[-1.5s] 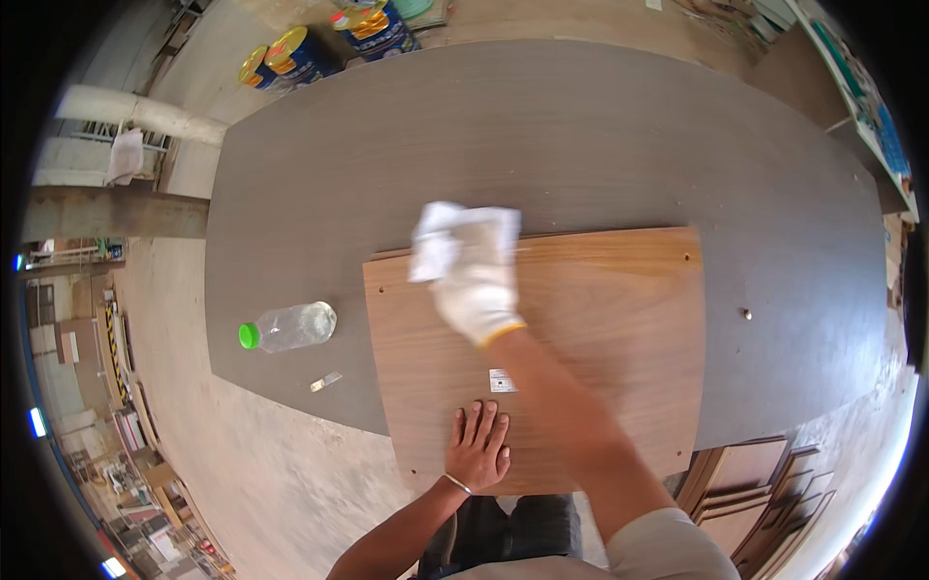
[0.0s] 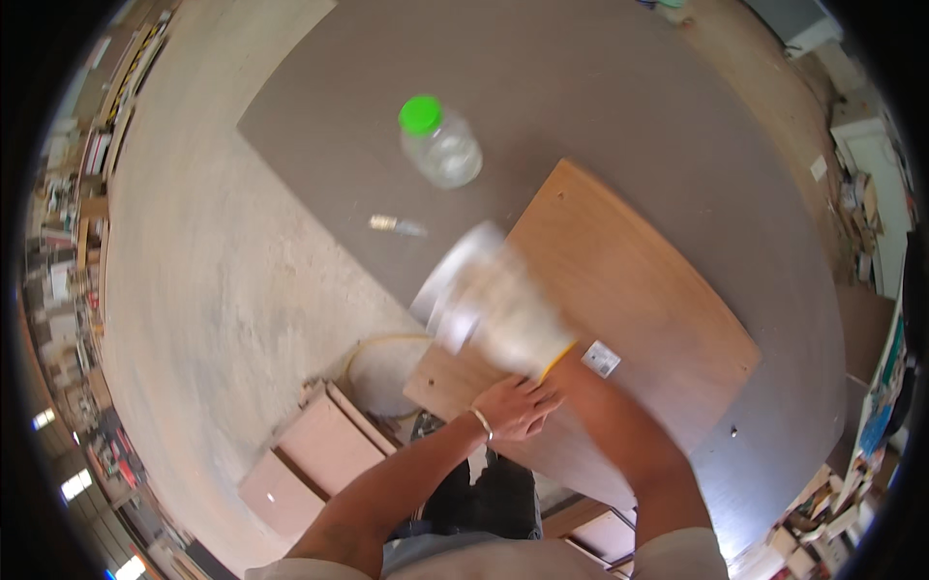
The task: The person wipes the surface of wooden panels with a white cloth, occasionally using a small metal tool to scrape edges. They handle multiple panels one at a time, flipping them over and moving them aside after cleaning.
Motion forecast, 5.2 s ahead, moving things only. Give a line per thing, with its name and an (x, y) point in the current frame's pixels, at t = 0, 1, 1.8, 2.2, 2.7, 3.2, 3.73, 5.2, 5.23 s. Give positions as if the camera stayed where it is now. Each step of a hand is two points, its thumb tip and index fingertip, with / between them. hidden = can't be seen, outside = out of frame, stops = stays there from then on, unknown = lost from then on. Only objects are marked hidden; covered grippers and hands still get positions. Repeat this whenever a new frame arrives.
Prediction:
white cloth: (462, 287) (423, 349) (414, 405) (571, 488) (462, 416) (600, 498) (677, 441) (541, 521) (536, 520)
brown wooden panel: (595, 333) (595, 333) (595, 333) (595, 333) (595, 333) (595, 333) (595, 333) (683, 278) (677, 278)
left hand: (534, 430)/(553, 398) (568, 401)/(585, 366) (512, 513)/(510, 507) (474, 359)/(503, 324) (467, 345)/(495, 300) (481, 364)/(520, 340) (485, 418)/(532, 401) (836, 215)/(785, 157) (824, 204)/(773, 149)
right hand: (480, 309)/(471, 282) (457, 355)/(439, 342) (440, 419)/(428, 404) (567, 503)/(564, 490) (461, 435)/(469, 416) (573, 497)/(593, 492) (644, 443)/(675, 439) (534, 539)/(552, 532) (529, 537)/(547, 530)

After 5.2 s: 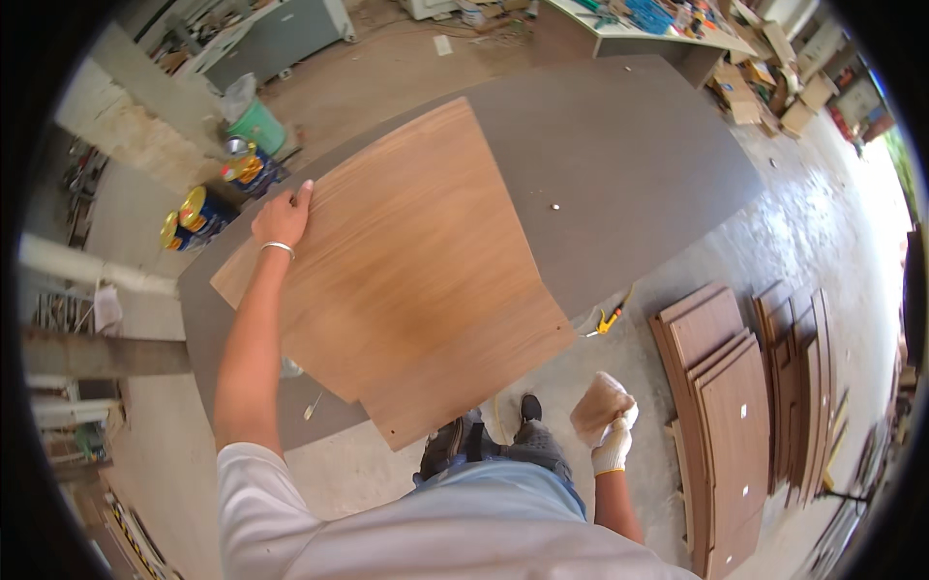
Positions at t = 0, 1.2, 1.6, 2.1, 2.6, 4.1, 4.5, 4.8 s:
white cloth: (599, 407) (606, 420) (606, 393) (548, 327) (507, 267) (566, 343) (548, 311) (506, 246)
brown wooden panel: (388, 261) (431, 322) (434, 342) stops
left hand: (308, 185)/(292, 209) (483, 403)/(475, 369) (472, 432)/(490, 409) (433, 360)/(420, 335) (437, 365)/(419, 339) (437, 361)/(419, 334) (284, 395)/(262, 409) (275, 372)/(257, 369)
right hand: (612, 418)/(621, 399) (620, 426)/(623, 413) (618, 405)/(625, 387) (538, 356)/(539, 327) (499, 289)/(499, 269) (549, 360)/(559, 339) (532, 338)/(540, 308) (495, 271)/(509, 244)

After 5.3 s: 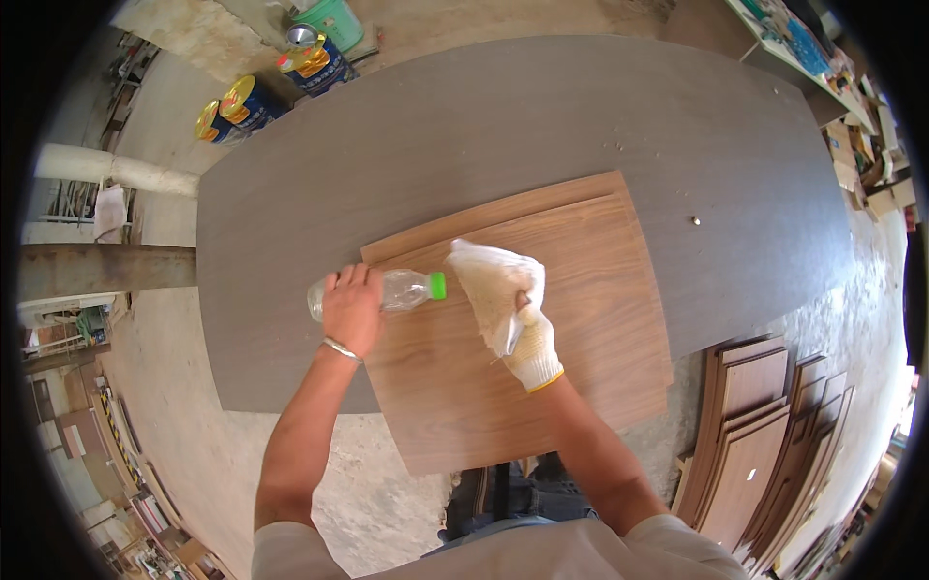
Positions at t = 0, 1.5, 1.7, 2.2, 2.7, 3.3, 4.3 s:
white cloth: (496, 290) (677, 386) (638, 340) (638, 324) (644, 332) (649, 386) (636, 284)
clear plastic bottle with green cap: (380, 293) (287, 318) stops
left hand: (374, 303)/(372, 281) (434, 366)/(416, 345) (505, 397)/(501, 364) (505, 403)/(499, 370) (500, 399)/(495, 364) (494, 393)/(493, 358) (499, 387)/(499, 352)
right hand: (518, 297)/(504, 287) (655, 415)/(674, 399) (612, 359)/(630, 331) (615, 333)/(626, 305) (623, 343)/(636, 311) (628, 409)/(648, 383) (616, 309)/(633, 289)

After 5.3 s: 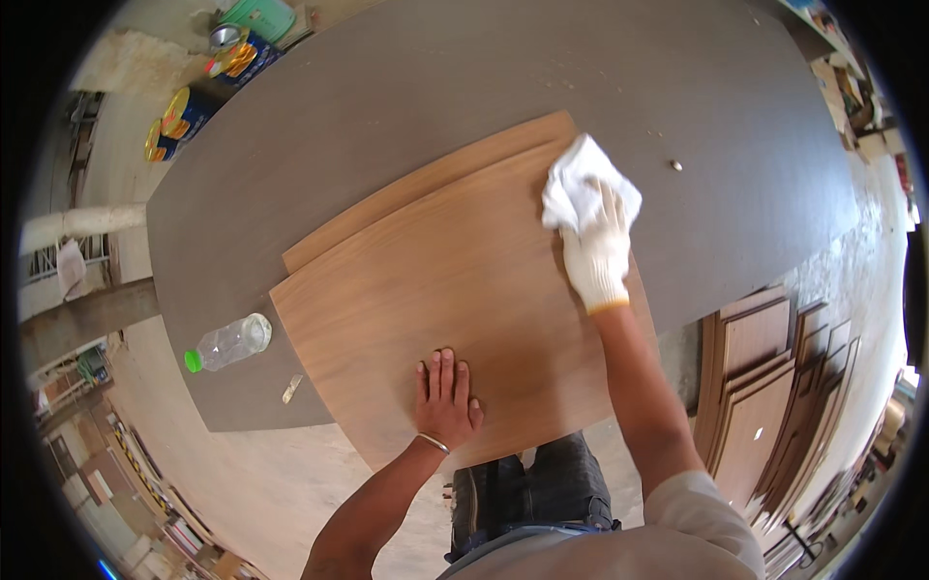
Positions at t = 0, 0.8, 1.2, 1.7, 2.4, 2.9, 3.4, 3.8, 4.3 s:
white cloth: (588, 186) (457, 180) (344, 221) (391, 216) (291, 256) (319, 325) (294, 239) (398, 460) (350, 373)
left hand: (474, 399)/(462, 361) (500, 401)/(490, 363) (484, 355)/(475, 314) (399, 415)/(367, 388) (442, 384)/(416, 356) (439, 375)/(415, 347) (494, 383)/(471, 352) (523, 381)/(504, 353) (534, 376)/(509, 342)
right hand: (568, 226)/(580, 192) (459, 219)/(462, 174) (367, 250)/(368, 241) (418, 258)/(390, 213) (321, 295)/(304, 271) (338, 334)/(310, 313) (322, 260)/(293, 228) (419, 463)/(400, 463) (387, 399)/(366, 392)

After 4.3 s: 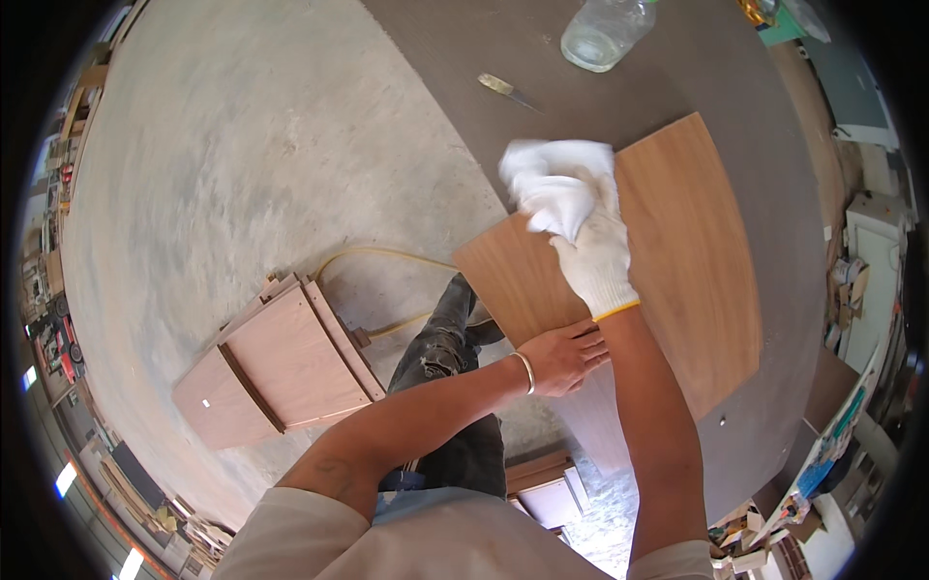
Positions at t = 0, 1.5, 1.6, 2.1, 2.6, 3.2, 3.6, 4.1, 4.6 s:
white cloth: (559, 183) (459, 278) (472, 310) (508, 342) (581, 447) (565, 429) (576, 425) (699, 343) (701, 358)
small metal scraper blade: (509, 91) (509, 91) (509, 91) (509, 91) (509, 91) (509, 91) (509, 91) (505, 82) (694, 117)
left hand: (578, 375)/(607, 344) (579, 384)/(606, 361) (544, 400)/(567, 382) (467, 319)/(504, 296) (487, 279)/(518, 242) (441, 326)/(488, 301) (436, 370)/(483, 348) (461, 78)/(474, 66) (683, 111)/(663, 104)
right hand: (535, 235)/(532, 202) (471, 308)/(454, 289) (492, 338)/(477, 320) (496, 362)/(502, 339) (567, 464)/(568, 449) (553, 447)/(564, 433) (560, 445)/(575, 432) (662, 360)/(698, 345) (662, 368)/(700, 354)

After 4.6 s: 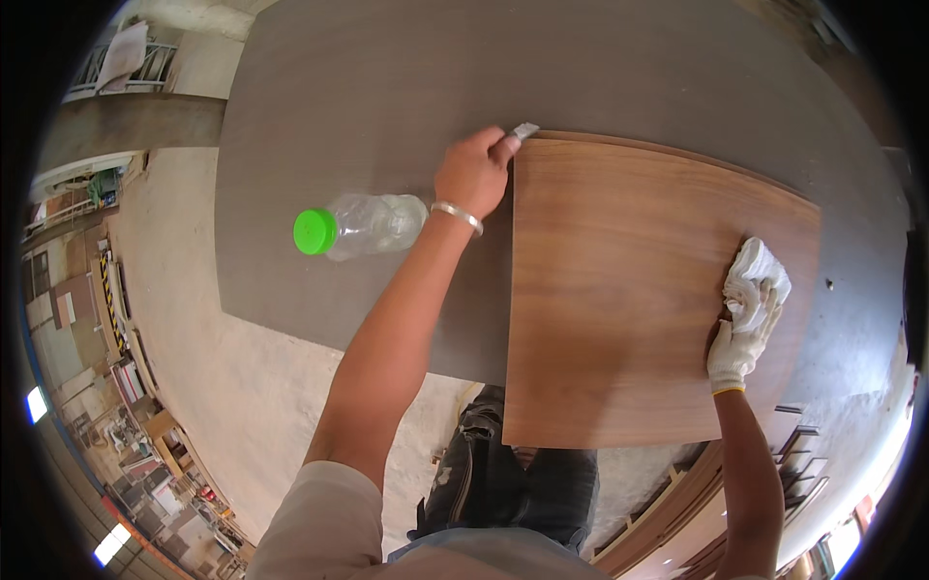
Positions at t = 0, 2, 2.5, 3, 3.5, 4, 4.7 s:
small metal scraper blade: (520, 133) (520, 155) (522, 182) (525, 228) (526, 278) (527, 253) (530, 313)
left hand: (508, 139)/(493, 153) (509, 148)/(493, 160) (507, 171)/(492, 182) (513, 214)/(497, 220) (512, 272)/(501, 277) (512, 250)/(499, 256) (515, 307)/(502, 312)

